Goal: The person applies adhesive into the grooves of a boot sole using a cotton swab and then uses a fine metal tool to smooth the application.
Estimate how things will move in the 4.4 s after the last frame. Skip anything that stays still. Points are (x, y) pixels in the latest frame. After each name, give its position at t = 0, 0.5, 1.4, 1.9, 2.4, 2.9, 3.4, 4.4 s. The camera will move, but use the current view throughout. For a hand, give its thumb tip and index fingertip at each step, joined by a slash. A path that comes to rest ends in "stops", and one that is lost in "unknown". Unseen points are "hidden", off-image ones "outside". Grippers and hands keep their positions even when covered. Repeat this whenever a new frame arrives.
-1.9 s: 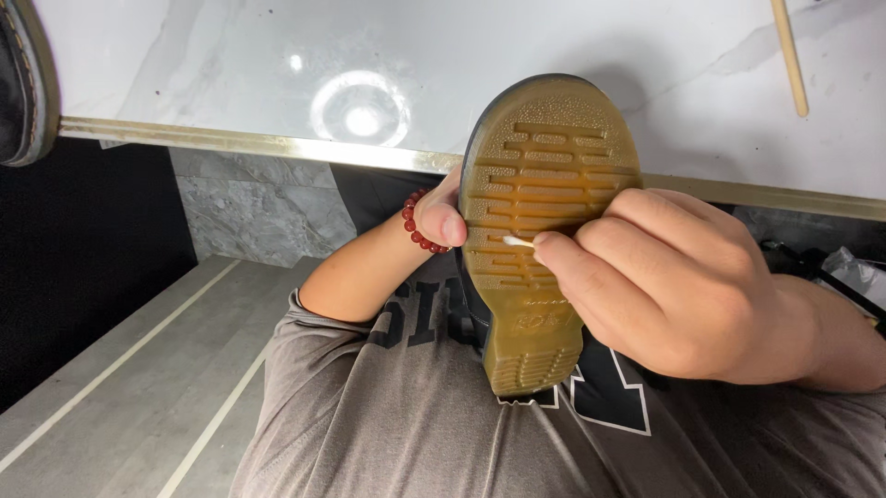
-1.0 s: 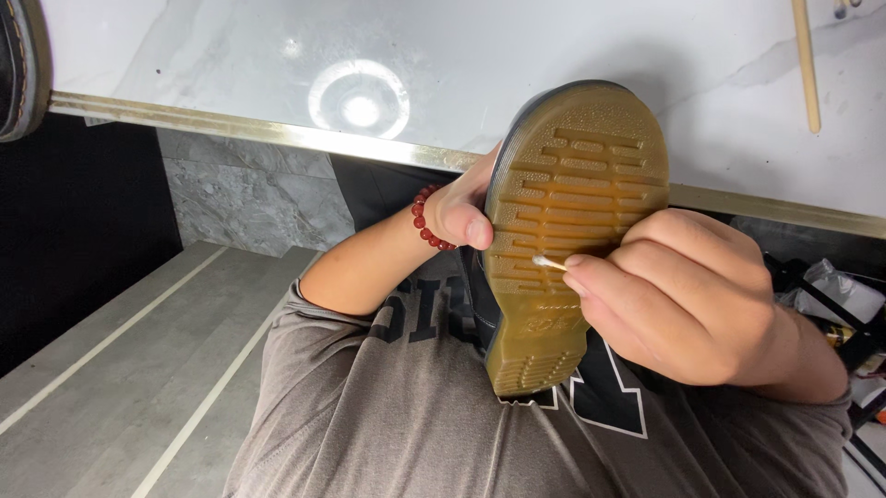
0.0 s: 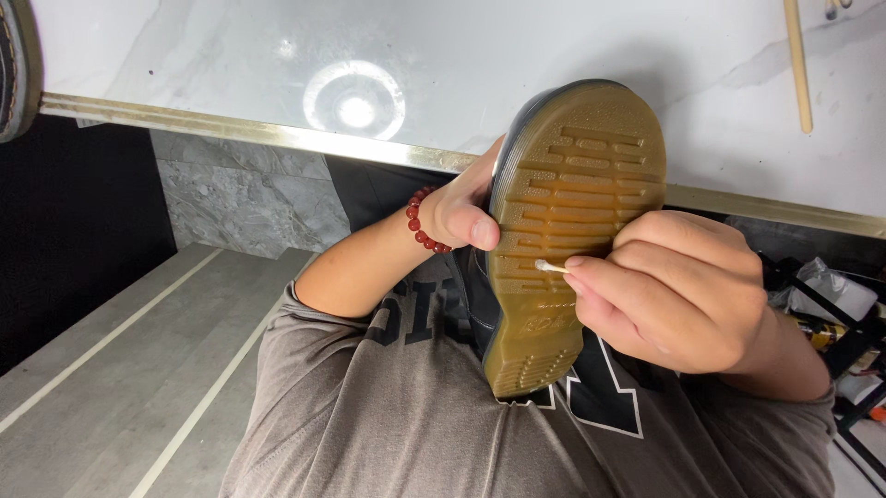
cotton swab: (556, 268) (543, 263) (523, 264) (560, 267) (527, 269) (616, 264) (637, 269) (606, 268)
left hand: (490, 238)/(580, 135) (489, 238)/(574, 132) (494, 239)/(586, 137) (486, 240)/(575, 137) (492, 243)/(573, 135) (447, 242)/(574, 109) (445, 232)/(570, 100) (446, 243)/(563, 105)
right hand: (577, 258)/(574, 253) (572, 263)/(572, 251) (549, 263)/(546, 257) (574, 271)/(571, 255) (557, 265)/(553, 257) (636, 268)/(631, 258) (658, 259)/(669, 256) (622, 263)/(630, 259)

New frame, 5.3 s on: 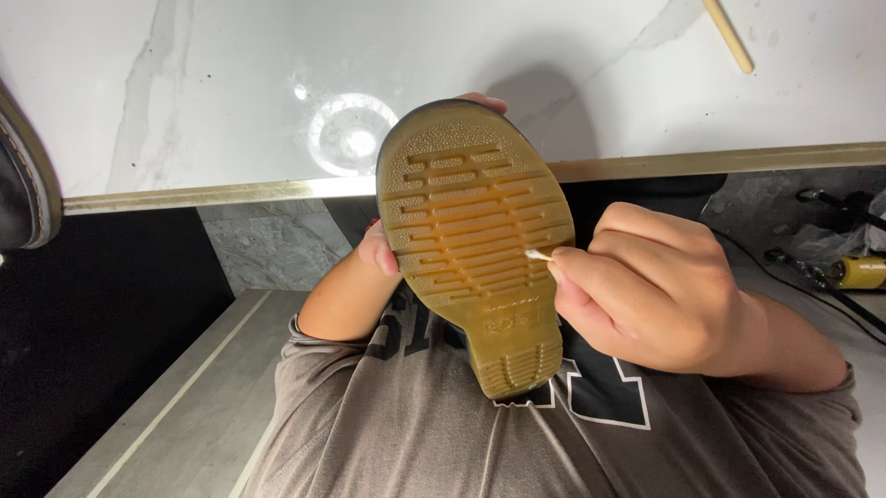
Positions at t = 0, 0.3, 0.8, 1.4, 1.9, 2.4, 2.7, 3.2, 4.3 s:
cotton swab: (544, 256) (577, 247) (547, 262) (559, 240) (537, 237) (553, 225) (545, 222) (543, 229) (546, 230)
left hand: (381, 263)/(474, 120) (372, 252)/(459, 109) (370, 247)/(459, 110) (362, 192)/(449, 158) (374, 180)/(459, 157) (378, 183)/(462, 160) (386, 192)/(469, 164) (388, 212)/(460, 171) (382, 209)/(465, 173)
right hand: (564, 251)/(561, 248) (589, 242)/(592, 234) (568, 240)/(570, 247) (572, 227)/(581, 227) (550, 213)/(558, 227) (563, 215)/(571, 219) (552, 204)/(561, 215) (560, 207)/(557, 217) (559, 215)/(566, 224)

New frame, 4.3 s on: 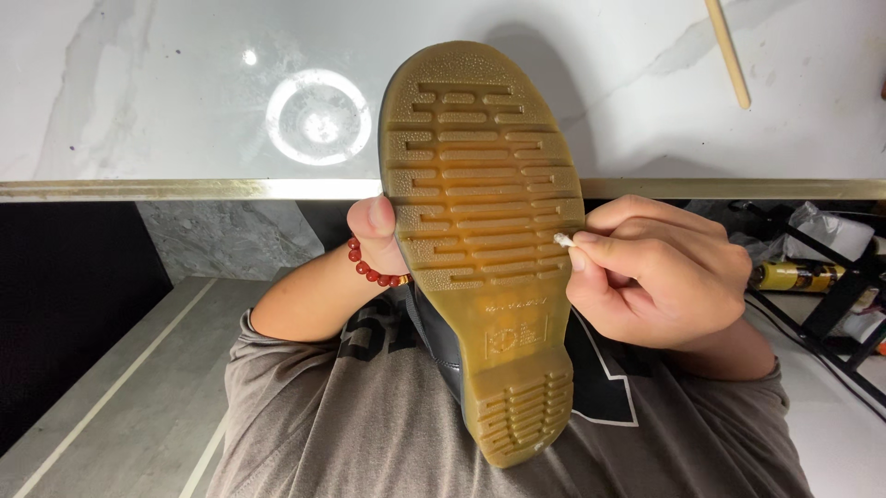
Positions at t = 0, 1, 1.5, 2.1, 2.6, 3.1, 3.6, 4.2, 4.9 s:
black boot with amber sole: (486, 249) (491, 260) (499, 257) (502, 259) (512, 281) (497, 291) (493, 279) (492, 269) (494, 266)
cotton swab: (566, 242) (606, 199) (584, 205) (593, 198) (594, 218) (573, 229) (577, 228) (575, 214) (576, 203)
left hand: (381, 207)/(471, 174) (392, 188)/(491, 156) (422, 231)/(490, 156) (424, 236)/(493, 161) (453, 253)/(500, 132) (443, 277)/(486, 135) (425, 265)/(482, 149) (425, 246)/(484, 151) (447, 253)/(474, 128)
right hand: (579, 227)/(591, 237) (606, 212)/(598, 209) (577, 222)/(587, 230) (585, 220)/(593, 217) (590, 250)/(602, 249) (581, 253)/(598, 274) (577, 241)/(587, 250) (574, 234)/(580, 235) (574, 223)/(580, 220)

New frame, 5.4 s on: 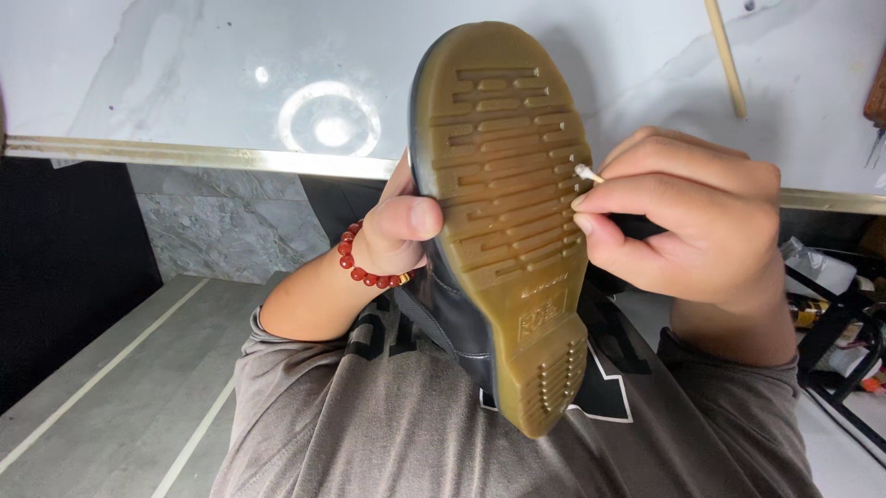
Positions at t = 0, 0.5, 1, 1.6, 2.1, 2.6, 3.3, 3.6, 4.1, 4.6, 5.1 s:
cotton swab: (592, 176) (639, 207) (624, 211) (766, 59) (745, 97) (544, 213) (500, 230) (548, 216) (516, 213) (609, 142) outside
left hand: (432, 212)/(490, 122) (416, 210)/(507, 99) (417, 222)/(513, 82) (415, 234)/(518, 90) (415, 226)/(520, 87) (414, 241)/(518, 154) (435, 235)/(521, 142) (437, 235)/(521, 142) (457, 228)/(525, 113) (466, 231)/(522, 113) (438, 230)/(518, 144)
right hand: (579, 200)/(591, 191) (617, 212)/(628, 210) (635, 187)/(650, 181) (785, 57)/(790, 48) (785, 79)/(771, 89) (553, 202)/(565, 191) (516, 228)/(532, 212) (553, 195)/(573, 185) (520, 232)/(507, 213) (597, 178)/(607, 180) (825, 29)/(824, 30)

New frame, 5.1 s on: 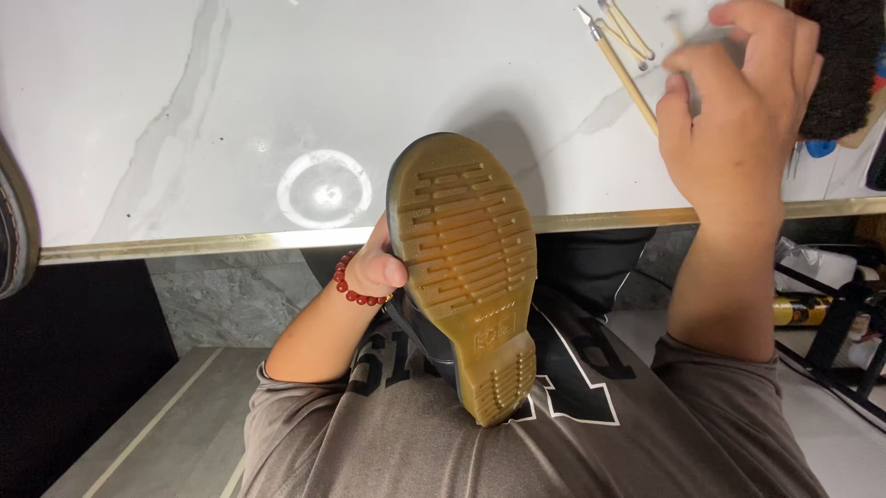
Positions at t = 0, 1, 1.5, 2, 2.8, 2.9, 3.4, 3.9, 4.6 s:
cotton swab: (680, 37) (665, 49) stops
wooden-handled craft knife: (619, 71) (619, 71) (619, 71) (572, 250) (488, 274) (485, 276) (488, 272) (552, 280) (492, 275)
left hand: (397, 275)/(463, 194) (386, 276)/(459, 185) (382, 277)/(451, 192) (397, 279)/(456, 179) (403, 293)/(463, 186) (403, 293)/(461, 184) (402, 297)/(460, 172) (404, 290)/(457, 173) (411, 292)/(463, 159)
right hand: (683, 84)/(680, 86) (662, 114)/(642, 117) (634, 106)/(635, 79) (595, 243)/(583, 222) (516, 279)/(513, 256) (513, 278)/(514, 259) (514, 277)/(520, 263) (610, 304)/(592, 293) (533, 290)/(515, 278)

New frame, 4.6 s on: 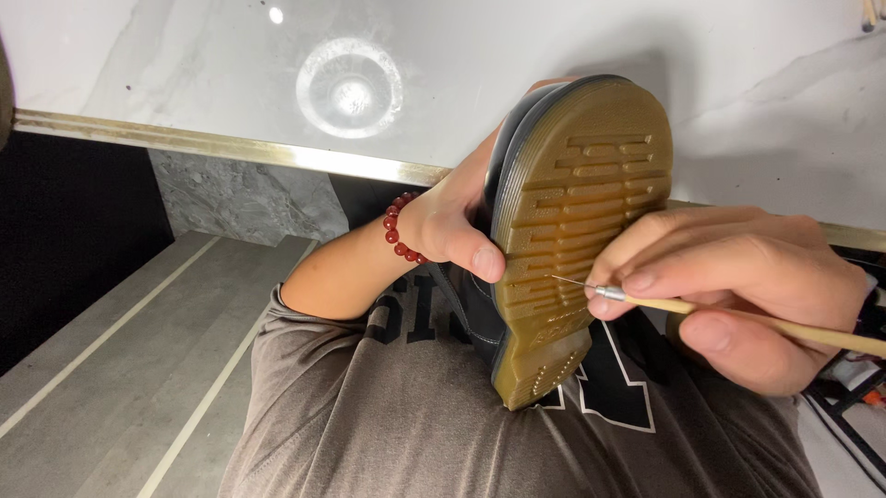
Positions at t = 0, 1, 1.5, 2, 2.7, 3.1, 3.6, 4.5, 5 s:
wooden-handled craft knife: (713, 314) (712, 305) (713, 303) (714, 301) (824, 289) (864, 283) outside (838, 283) (827, 291)
left hand: (493, 267)/(579, 107) (497, 281)/(585, 116) (498, 280)/(586, 114) (496, 281)/(582, 116) (493, 268)/(574, 116) (484, 255)/(566, 133) (477, 255)/(571, 136) (473, 266)/(565, 143) (465, 277)/(571, 167)
right hand: (690, 315)/(654, 288) (618, 300)/(651, 288) (619, 302)/(643, 286) (623, 293)/(654, 286) (765, 298)/(731, 242) (844, 286)/(767, 228) outside/(806, 191) (698, 233)/(711, 228) (698, 244)/(737, 235)

